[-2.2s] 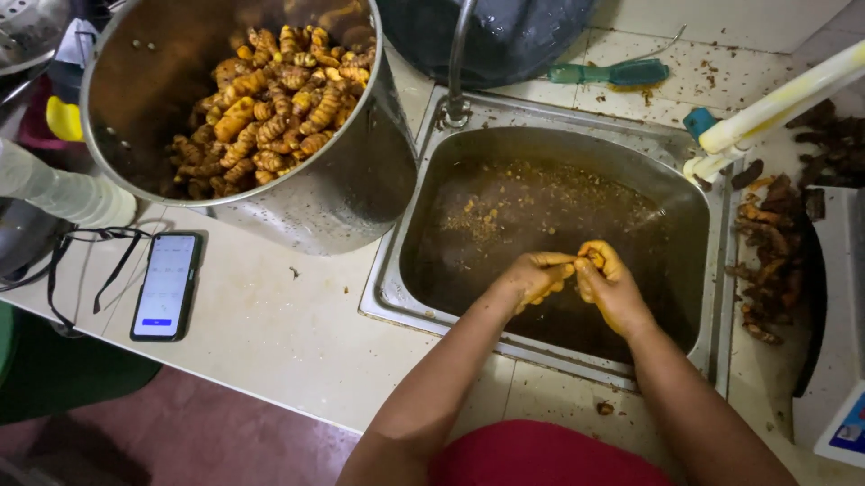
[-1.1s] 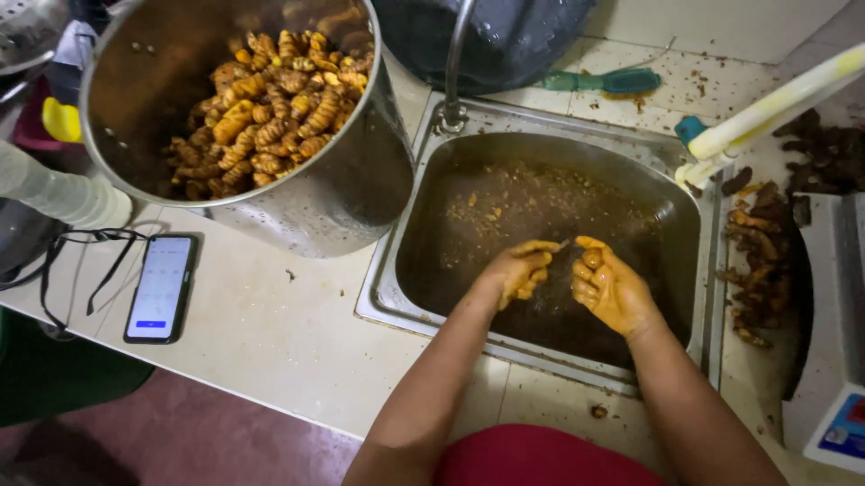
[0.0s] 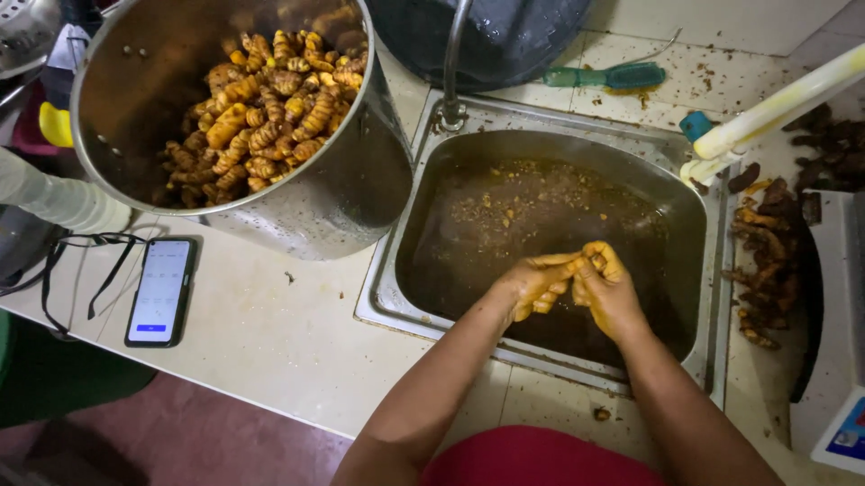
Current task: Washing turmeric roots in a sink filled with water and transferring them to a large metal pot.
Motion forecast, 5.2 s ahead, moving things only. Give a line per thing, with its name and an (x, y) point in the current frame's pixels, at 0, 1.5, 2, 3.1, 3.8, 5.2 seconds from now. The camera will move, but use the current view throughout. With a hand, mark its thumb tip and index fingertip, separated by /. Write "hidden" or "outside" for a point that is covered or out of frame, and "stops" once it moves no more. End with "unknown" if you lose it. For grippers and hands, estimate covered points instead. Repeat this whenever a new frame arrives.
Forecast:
small paring knife: (569, 265) (559, 267) (566, 265) (561, 246) (564, 262) (561, 264)
left hand: (576, 265)/(582, 252) (566, 272)/(573, 251) (567, 265)/(576, 252) (549, 260)/(559, 245) (566, 269)/(577, 247) (571, 272)/(577, 257)
right hand: (579, 262)/(585, 255) (575, 272)/(576, 250) (574, 263)/(578, 256) (600, 253)/(586, 245) (578, 266)/(579, 232) (577, 262)/(580, 250)

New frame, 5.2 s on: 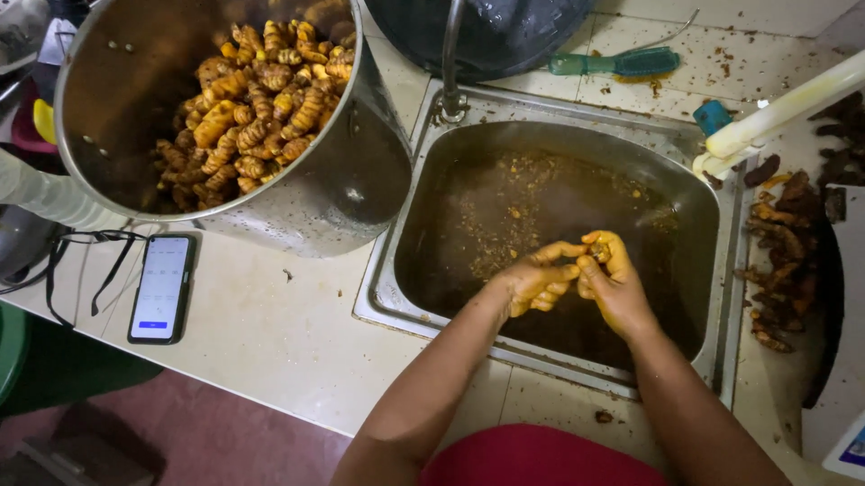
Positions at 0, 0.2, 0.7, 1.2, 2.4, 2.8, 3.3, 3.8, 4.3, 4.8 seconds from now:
stubby turmeric root: (599, 252) (597, 260) (577, 291) (596, 255) (605, 255) (605, 262) (608, 261) (609, 259) (592, 262) (598, 249)
left hand: (577, 270)/(583, 254) (576, 271)/(581, 259) (544, 287)/(543, 275) (578, 272)/(577, 244) (581, 280)/(593, 247) (578, 279)/(589, 252) (582, 274)/(588, 255) (584, 271)/(587, 256) (557, 277)/(557, 267) (557, 252)/(562, 233)
right hand: (584, 258)/(587, 245) (582, 261)/(584, 255) (570, 300)/(569, 292) (581, 275)/(590, 232) (584, 265)/(597, 245) (587, 268)/(602, 259) (586, 261)/(601, 257) (588, 258)/(600, 256) (575, 268)/(584, 259) (603, 258)/(586, 231)

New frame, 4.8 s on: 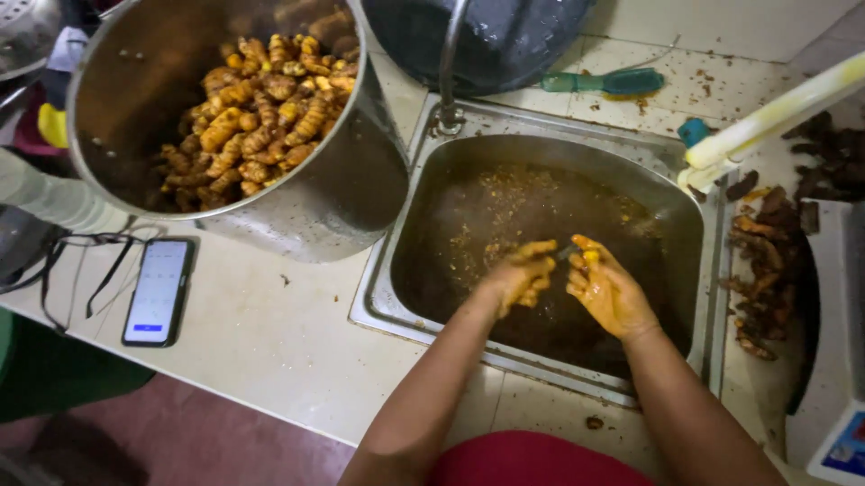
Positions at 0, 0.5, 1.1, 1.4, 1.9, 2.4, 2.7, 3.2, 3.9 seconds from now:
stubby turmeric root: (588, 257) (588, 269) (578, 279) (580, 270) (585, 262) (586, 260) (594, 266) (593, 262) (584, 261)
left hand: (549, 259)/(554, 241) (568, 271)/(576, 248) (537, 288)/(534, 260) (541, 270)/(562, 252) (558, 264)/(565, 251) (571, 276)/(578, 254) (573, 268)/(580, 253) (571, 271)/(577, 257) (551, 262)/(549, 255)
right hand: (593, 265)/(576, 239) (569, 274)/(574, 264) (567, 283)/(572, 273) (565, 284)/(571, 268) (578, 271)/(574, 251) (572, 272)/(577, 253) (575, 266)/(582, 259) (580, 267)/(585, 254) (572, 269)/(572, 250)

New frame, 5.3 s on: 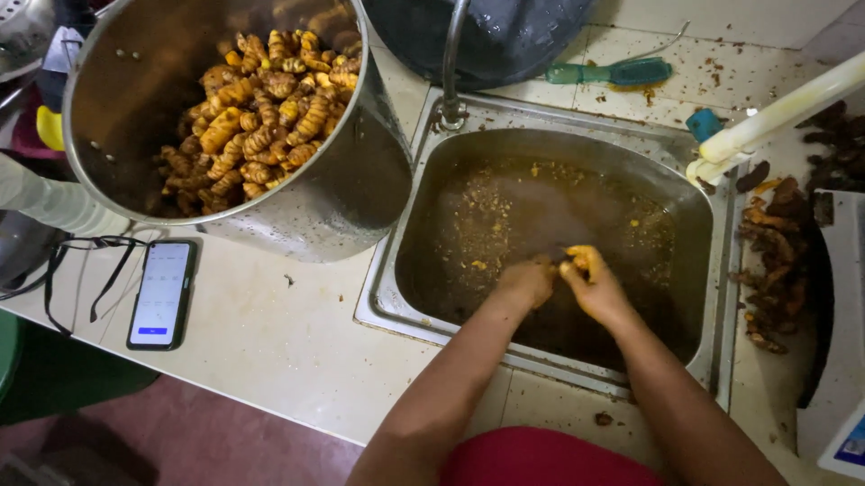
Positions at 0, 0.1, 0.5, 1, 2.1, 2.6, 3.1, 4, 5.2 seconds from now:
small paring knife: (558, 261) (558, 259) (558, 254) (561, 273) (539, 251) (556, 257) (547, 250) (237, 130) (243, 129)
stubby turmeric root: (580, 261) (579, 282) (585, 260) (585, 267) (576, 274) (581, 264) (562, 261) hidden hidden
left hand: (557, 277)/(549, 269) (537, 286)/(532, 278) (558, 261)/(554, 255) (571, 275)/(576, 266) (542, 259)/(535, 252) (550, 261)/(554, 253) (561, 274)/(559, 255) (265, 98)/(253, 87) (253, 126)/(235, 98)
right hand: (562, 270)/(566, 257) (558, 289)/(566, 276) (578, 268)/(572, 245) (573, 266)/(579, 257) (585, 266)/(574, 276) (587, 260)/(579, 251) (566, 281)/(568, 250) (522, 268)/(509, 248) (595, 272)/(553, 260)

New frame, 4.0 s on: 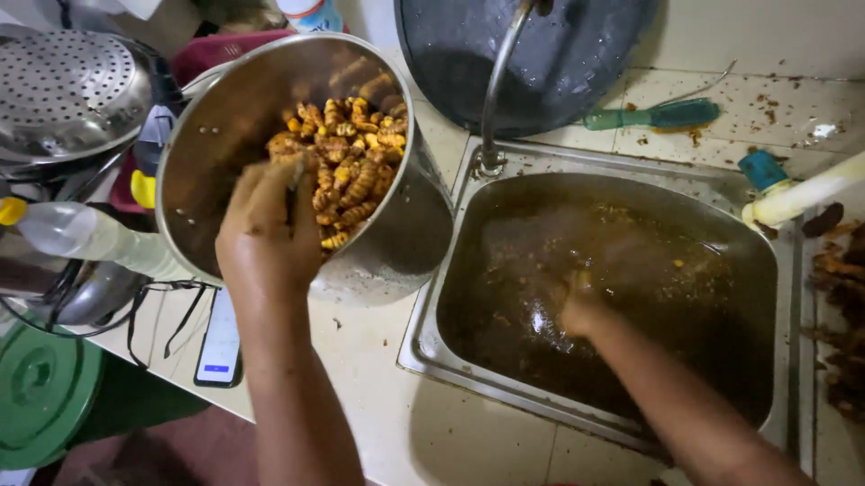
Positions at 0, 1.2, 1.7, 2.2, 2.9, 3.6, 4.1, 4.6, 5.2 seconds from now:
small paring knife: (293, 193) (298, 190) hidden hidden (603, 305) (607, 300) (612, 309) stops
handful of small turmeric pieces: hidden (612, 340) (620, 354) (611, 318) (628, 312) (625, 306) (629, 313) (632, 308) (638, 309)
left hand: (319, 164)/(308, 155) (307, 187)/(292, 164) (561, 306)/(567, 289) (573, 319)/(563, 317) (600, 307)/(607, 292) (603, 306)/(615, 291) (609, 314)/(622, 298) (619, 322)/(629, 298) (619, 322)/(630, 308)
right hand: (565, 304)/(551, 283) (645, 318)/(599, 303) (600, 333)/(603, 313) (603, 311)/(593, 305) (629, 311)/(625, 292) (624, 306)/(617, 284) (624, 312)/(621, 281) (621, 317)/(620, 280) (622, 314)/(627, 295)

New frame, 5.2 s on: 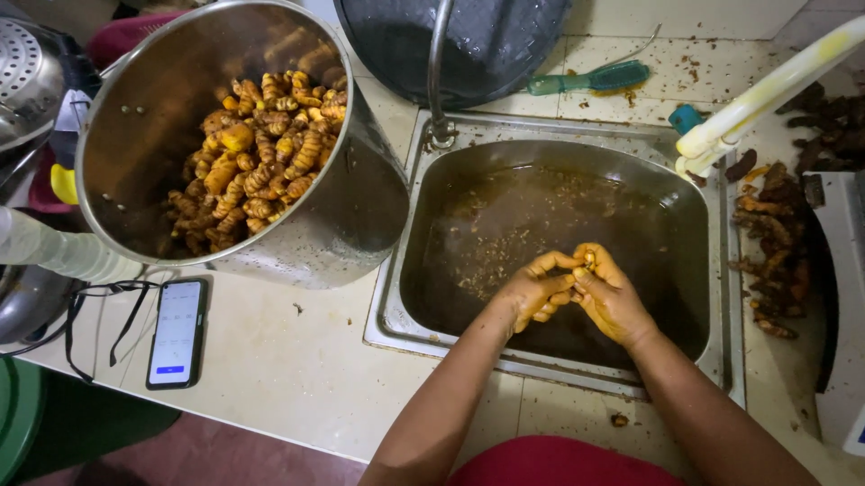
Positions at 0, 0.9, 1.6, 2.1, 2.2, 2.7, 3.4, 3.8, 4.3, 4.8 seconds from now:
small paring knife: (560, 271) hidden hidden (541, 247) (547, 252) (555, 263) (563, 266) (563, 269) (560, 265) (557, 261)
left hand: (570, 277)/(578, 263) (577, 276)/(577, 262) (563, 267)/(571, 257) (539, 259)/(547, 245) (542, 259)/(551, 241) (559, 274)/(567, 250) (568, 273)/(578, 251) (568, 271)/(577, 257) (532, 290)/(534, 279) (551, 265)/(556, 257)
right hand: (573, 270)/(576, 252) (576, 272)/(575, 253) (571, 273)/(572, 252) (580, 259)/(570, 254) (589, 253)/(573, 242) (575, 262)/(563, 242) (572, 265)/(575, 245) (571, 263)/(574, 252) (572, 305)/(570, 296) (581, 257)/(573, 236)

